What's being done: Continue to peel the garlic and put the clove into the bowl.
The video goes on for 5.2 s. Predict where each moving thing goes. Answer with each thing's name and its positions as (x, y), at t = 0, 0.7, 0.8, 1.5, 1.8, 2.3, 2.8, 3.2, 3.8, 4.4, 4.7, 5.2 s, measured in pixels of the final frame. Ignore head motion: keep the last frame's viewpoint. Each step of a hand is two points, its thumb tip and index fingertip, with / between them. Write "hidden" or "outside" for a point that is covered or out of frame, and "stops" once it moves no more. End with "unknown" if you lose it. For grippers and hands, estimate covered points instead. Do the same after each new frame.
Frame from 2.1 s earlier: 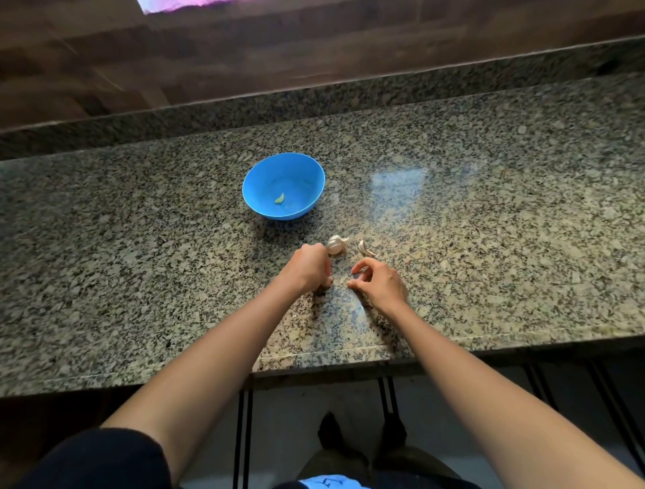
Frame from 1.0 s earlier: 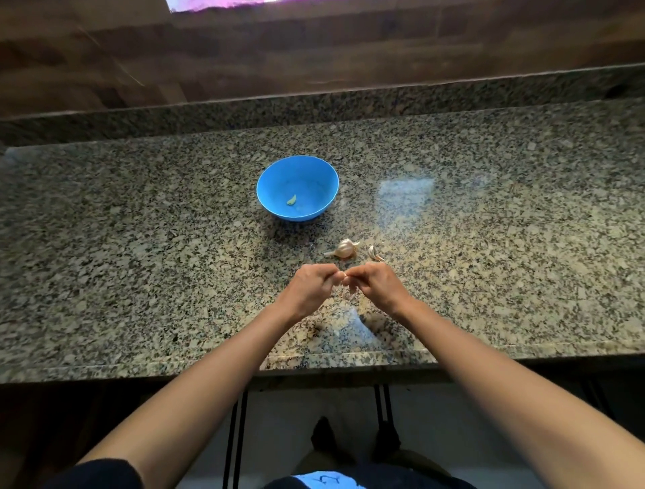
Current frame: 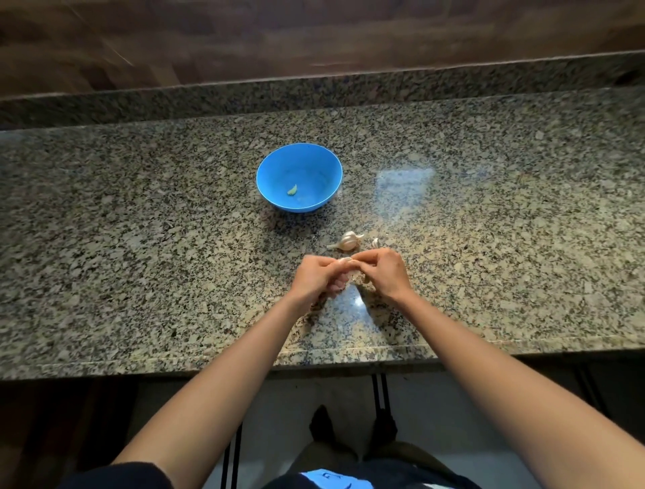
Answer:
left hand: (350, 262)/(353, 274) (345, 263)/(349, 264) (338, 261)/(339, 258) (345, 270)/(345, 262) (340, 268)/(340, 261) (343, 265)/(345, 264) (343, 252)/(343, 247) (337, 260)/(338, 258) (335, 268)/(332, 263) (345, 272)/(342, 264) (346, 273)/(342, 265) (343, 267)/(340, 258)
right hand: (351, 263)/(351, 256) (346, 272)/(347, 263) (346, 277)/(347, 270) (352, 272)/(349, 274) (349, 273)/(345, 276) (348, 272)/(348, 281) (349, 259)/(348, 268) (347, 267)/(345, 272) (354, 270)/(360, 273) (348, 267)/(348, 262) (347, 268)/(351, 267) (345, 271)/(343, 268)

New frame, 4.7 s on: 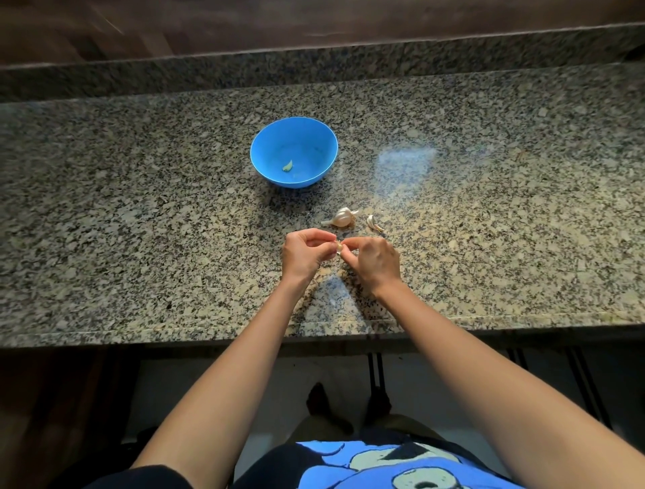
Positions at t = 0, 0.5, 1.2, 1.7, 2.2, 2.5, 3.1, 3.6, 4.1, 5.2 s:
garlic clove: (339, 245) (339, 238) (346, 240) (339, 238) (327, 241) (331, 243) (288, 244) stops
papery garlic skin scraps: hidden hidden hidden hidden (345, 253) (346, 255) (346, 255) (320, 254) (293, 252) (262, 271)
left hand: (339, 248)/(335, 240) (336, 242)/(334, 233) (344, 238)/(342, 234) (338, 242)/(335, 231) (324, 246)/(322, 235) (328, 248)/(328, 238) (356, 250)/(342, 231) (335, 274)/(352, 266) (294, 251)/(294, 241) (273, 262)/(274, 251)
right hand: (341, 244)/(345, 243) (338, 246)/(337, 244) (343, 245)/(345, 238) (340, 240)/(341, 239) (360, 252)/(350, 238) (331, 244)/(332, 246) (390, 225)/(385, 208) (389, 243)/(388, 225) (323, 268)/(329, 239) (310, 286)/(337, 253)

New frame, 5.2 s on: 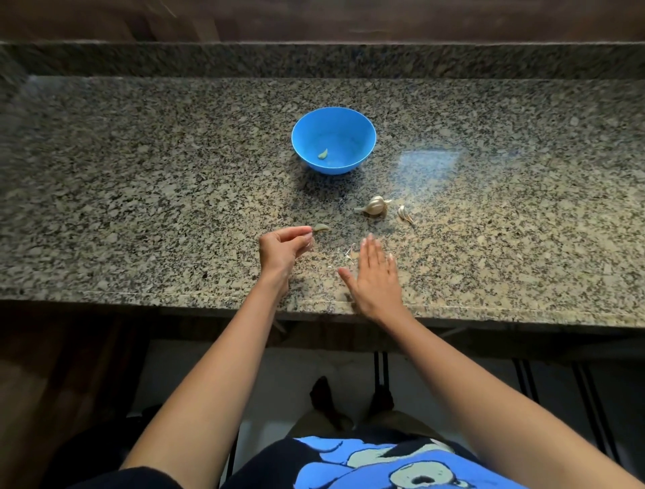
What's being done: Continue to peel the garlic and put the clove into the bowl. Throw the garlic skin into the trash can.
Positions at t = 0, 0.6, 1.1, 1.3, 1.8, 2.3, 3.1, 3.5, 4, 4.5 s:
papery garlic skin scraps: (308, 242) (307, 244) (306, 242) (328, 243) (374, 245) (388, 245) (404, 255) (373, 256) (140, 373) outside
left hand: (309, 241)/(310, 230) (310, 243)/(310, 235) (309, 241)/(309, 232) (330, 246)/(331, 236) (368, 235)/(371, 224) (354, 235)/(362, 224) (321, 285)/(343, 275) (331, 268)/(331, 272) (147, 365)/(140, 364) outside
right hand: (341, 267)/(368, 239) (356, 266)/(331, 253) (361, 278)/(355, 275) (356, 253)/(349, 250) (374, 243)/(363, 237) (378, 244)/(376, 237) (397, 249)/(396, 244) (368, 249)/(366, 245) (175, 336)/(163, 337) outside

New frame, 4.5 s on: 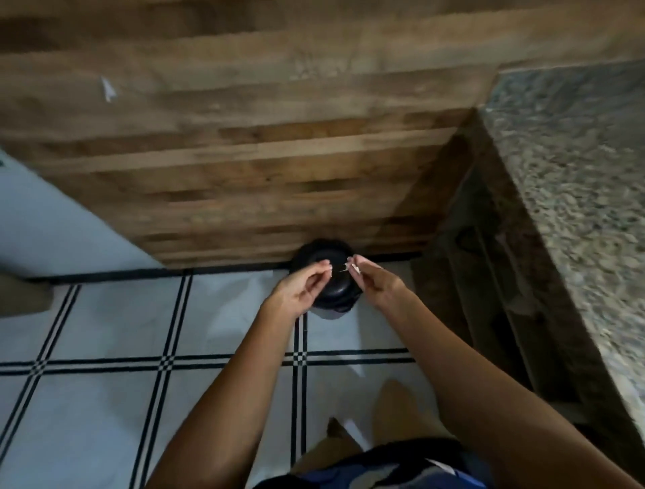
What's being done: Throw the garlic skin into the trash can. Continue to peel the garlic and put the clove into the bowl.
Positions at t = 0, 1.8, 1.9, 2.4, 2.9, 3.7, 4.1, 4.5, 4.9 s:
left hand: (328, 268)/(328, 264) (327, 276)/(329, 270) (328, 275)/(330, 269) (351, 255)/(356, 249) outside outside outside outside outside
right hand: (354, 262)/(348, 258) (340, 269)/(337, 266) (338, 269)/(337, 266) (372, 250)/(365, 249) outside outside outside outside outside

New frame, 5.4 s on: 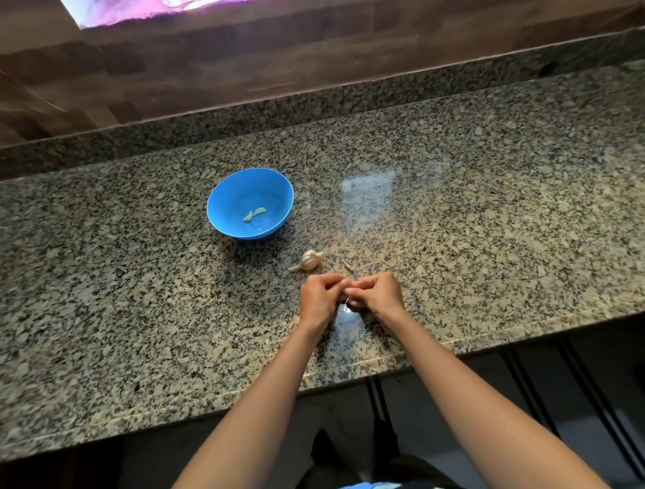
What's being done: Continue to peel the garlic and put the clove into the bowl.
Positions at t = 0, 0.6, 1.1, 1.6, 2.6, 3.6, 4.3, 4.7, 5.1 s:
garlic clove: (347, 291) (350, 308) (311, 294) (324, 303) (321, 293) (323, 287) (317, 294) (316, 290) (322, 285)
small garlic stem piece: (349, 300) (350, 264) stops
left hand: (348, 281)/(349, 279) (339, 265)/(338, 255) (320, 295)/(315, 294) (321, 297)/(318, 282) (320, 288)/(317, 298) (317, 286)/(317, 302) (312, 294)/(316, 302) (306, 291)/(308, 306) (313, 288)/(317, 298)
right hand: (344, 292)/(347, 288) (361, 283)/(360, 278) (345, 293)/(346, 290) (332, 298)/(343, 296) (325, 297)/(320, 292) (323, 291)/(319, 303) (317, 294)/(315, 302) (316, 292)/(315, 306) (325, 285)/(322, 299)

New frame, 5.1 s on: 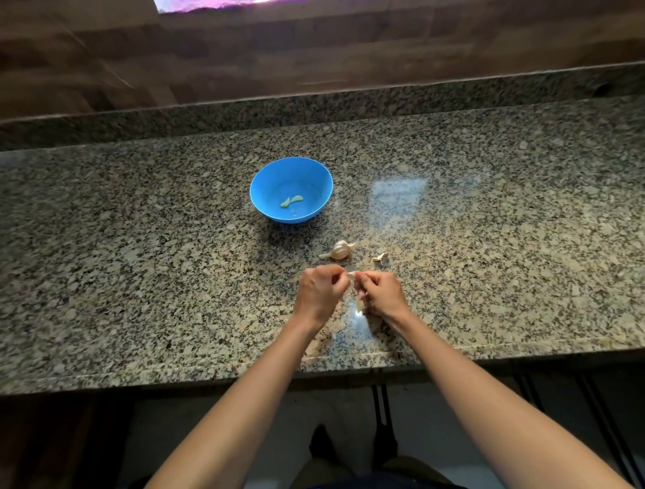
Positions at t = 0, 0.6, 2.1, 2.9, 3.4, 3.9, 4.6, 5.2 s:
garlic clove: (351, 274) (342, 273) (326, 276) (311, 273) stops
papery garlic skin scraps: hidden hidden (339, 275) (354, 296) (359, 295) (365, 294) (317, 288) (364, 292)
left hand: (343, 275)/(345, 286) (335, 273)/(337, 282) (320, 278)/(320, 276) (304, 267)/(303, 262) (323, 323)/(337, 305) (330, 299)/(332, 292) (308, 293)/(308, 283) (362, 289)/(366, 280)
right hand: (354, 275)/(350, 288) (346, 278)/(342, 284) (342, 277)/(337, 277) (365, 279)/(351, 267) (365, 317)/(356, 312) (368, 294)/(364, 289) (317, 291)/(318, 285) (363, 294)/(354, 286)

